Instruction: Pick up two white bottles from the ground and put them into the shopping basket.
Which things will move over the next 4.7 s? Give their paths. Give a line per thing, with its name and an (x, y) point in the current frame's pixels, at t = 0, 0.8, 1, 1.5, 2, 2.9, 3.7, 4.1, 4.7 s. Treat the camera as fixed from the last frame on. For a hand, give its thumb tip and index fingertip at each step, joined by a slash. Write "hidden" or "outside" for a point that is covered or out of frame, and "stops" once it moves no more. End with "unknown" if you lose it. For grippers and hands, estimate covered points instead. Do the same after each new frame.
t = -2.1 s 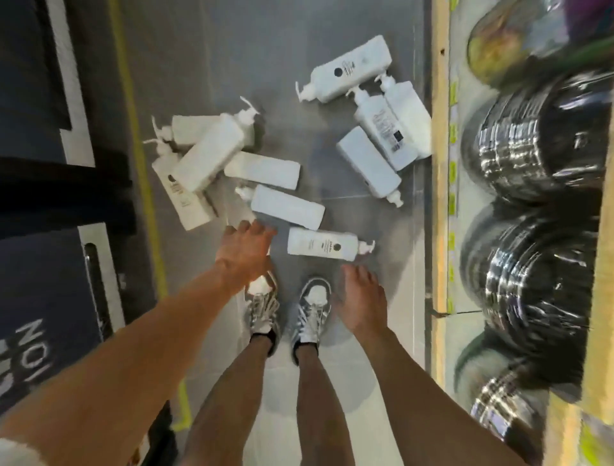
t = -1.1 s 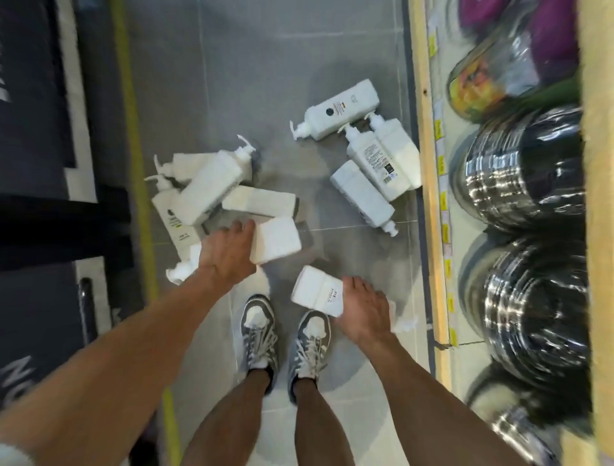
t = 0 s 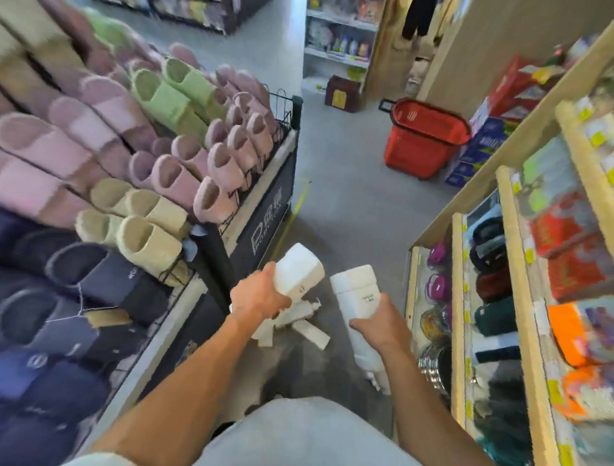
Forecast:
white pump bottle: (280, 285) outside outside hidden hidden hidden hidden hidden hidden
white pump bottle: (364, 322) (172, 357) outside outside hidden hidden hidden hidden hidden
left hand: (290, 300)/(275, 269) outside outside unknown
right hand: (346, 322)/(373, 305) (155, 391)/(152, 335) outside/(34, 465) outside unknown

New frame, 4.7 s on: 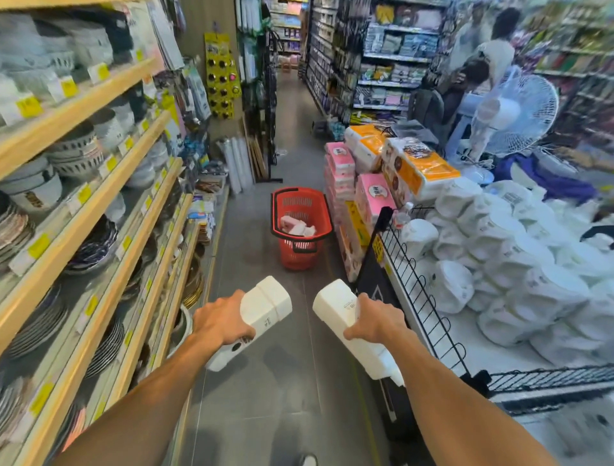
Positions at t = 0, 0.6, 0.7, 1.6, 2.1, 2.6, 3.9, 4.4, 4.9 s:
white pump bottle: (248, 321) (257, 266) (256, 261) (250, 202) (254, 187) (252, 175) (273, 152) (272, 151) (281, 154)
white pump bottle: (356, 331) (348, 272) (343, 265) (318, 207) (320, 192) (311, 179) (319, 159) (311, 158) (313, 165)
left hand: (254, 333)/(244, 302) (263, 275)/(252, 252) (262, 268)/(250, 247) (255, 207)/(247, 194) (259, 191)/(251, 179) (256, 177)/(249, 167) (276, 155)/(271, 147) (274, 152)/(271, 147) (282, 155)/(281, 152)
right hand: (345, 335)/(361, 309) (338, 277)/(351, 258) (334, 269)/(346, 251) (311, 211)/(323, 200) (313, 195)/(322, 185) (305, 183)/(314, 173) (315, 163)/(323, 157) (307, 160)/(317, 158) (308, 166)/(319, 166)

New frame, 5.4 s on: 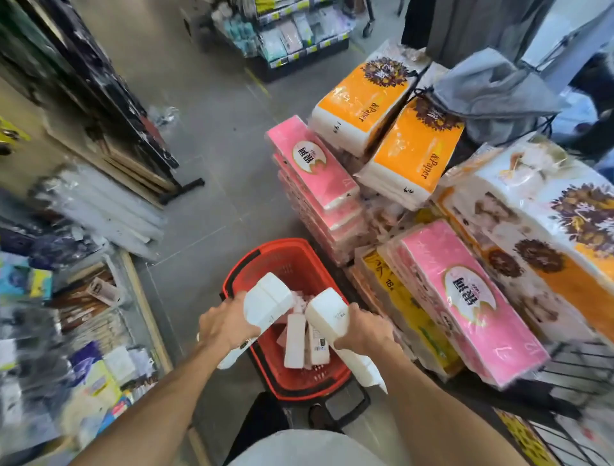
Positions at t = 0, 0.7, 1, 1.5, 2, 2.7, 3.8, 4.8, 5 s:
white pump bottle: (252, 317) (268, 299) (280, 286) (279, 283) (278, 279) (286, 292) (286, 292) hidden hidden
white pump bottle: (343, 336) (306, 350) (297, 341) (300, 334) (295, 326) (293, 328) (293, 328) hidden hidden
left hand: (259, 330)/(245, 297) (272, 295)/(269, 271) (284, 284)/(283, 265) (285, 284)/(286, 265) (281, 273)/(286, 264) (287, 281)/(292, 265) (367, 345)/(405, 331) outside unknown
right hand: (332, 343)/(350, 315) (293, 346)/(317, 336) (289, 338)/(310, 327) (289, 333)/(309, 320) (294, 326)/(300, 312) (303, 307)/(312, 289) (393, 424)/(438, 422) unknown

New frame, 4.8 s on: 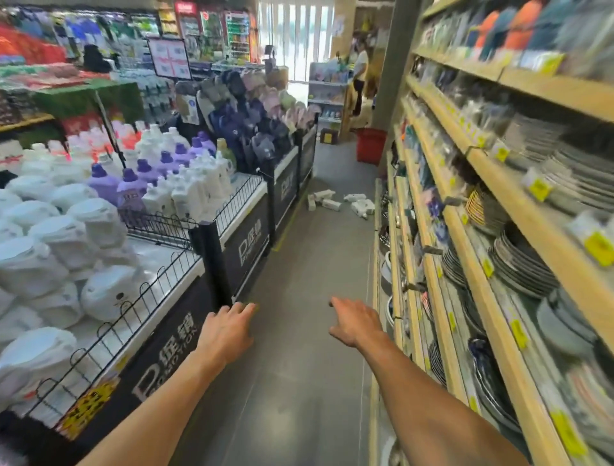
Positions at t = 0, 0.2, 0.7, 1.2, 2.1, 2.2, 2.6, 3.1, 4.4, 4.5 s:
left hand: (253, 328)/(257, 302) (268, 302)/(273, 276) (281, 254)/(284, 234) (293, 223)/(297, 206) (295, 190)/(299, 177) (295, 190)/(299, 177) (306, 176)/(309, 164) (317, 164)/(319, 155) (324, 140)/(325, 133) (325, 140)/(326, 132)
right hand: (331, 326)/(332, 304) (339, 306)/(342, 285) (340, 266)/(345, 248) (349, 234)/(353, 220) (331, 197)/(336, 188) (333, 196)/(338, 187) (343, 182)/(347, 174) (350, 170)/(354, 163) (353, 146)/(356, 141) (352, 145)/(355, 141)

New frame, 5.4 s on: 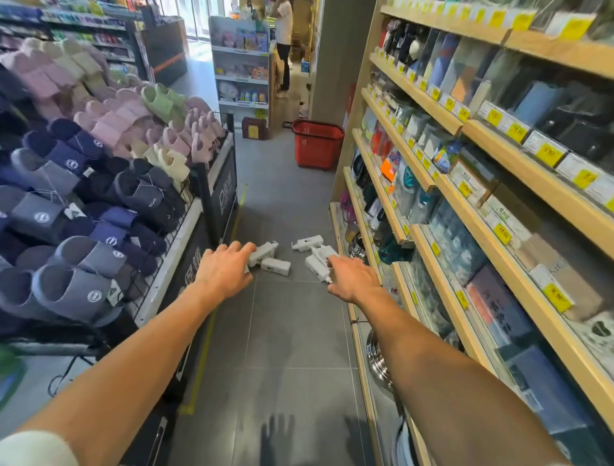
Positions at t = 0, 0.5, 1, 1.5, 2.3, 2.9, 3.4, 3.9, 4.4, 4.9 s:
white pump bottle: (262, 253) (262, 253) (262, 253) (262, 253) (262, 253) (262, 253) (262, 253) (262, 253) (261, 247) (256, 200)
white pump bottle: (275, 266) (275, 266) (275, 266) (275, 266) (275, 266) (275, 266) (275, 266) (275, 266) (276, 262) (289, 213)
left hand: (251, 273)/(253, 247) (272, 238)/(272, 217) (272, 209)/(272, 193) (263, 180)/(264, 165) (266, 153)/(266, 142) (259, 148)/(260, 140) (257, 197)/(257, 194) (263, 249)/(258, 244) (263, 250)/(256, 245) (257, 205)/(252, 197)
right hand: (328, 286)/(330, 265) (332, 249)/(337, 235) (327, 218)/(327, 207) (315, 191)/(318, 183) (309, 165)/(312, 160) (292, 169)/(293, 166) (285, 202)/(288, 199) (275, 257)/(278, 253) (275, 266)/(278, 260) (283, 214)/(294, 212)

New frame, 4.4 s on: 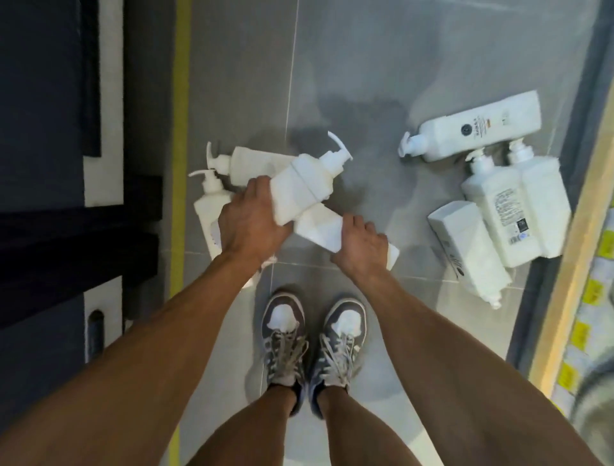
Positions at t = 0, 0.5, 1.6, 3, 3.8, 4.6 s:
white pump bottle: (341, 235) outside hidden hidden hidden hidden
right hand: (334, 257)/(346, 225) outside unknown

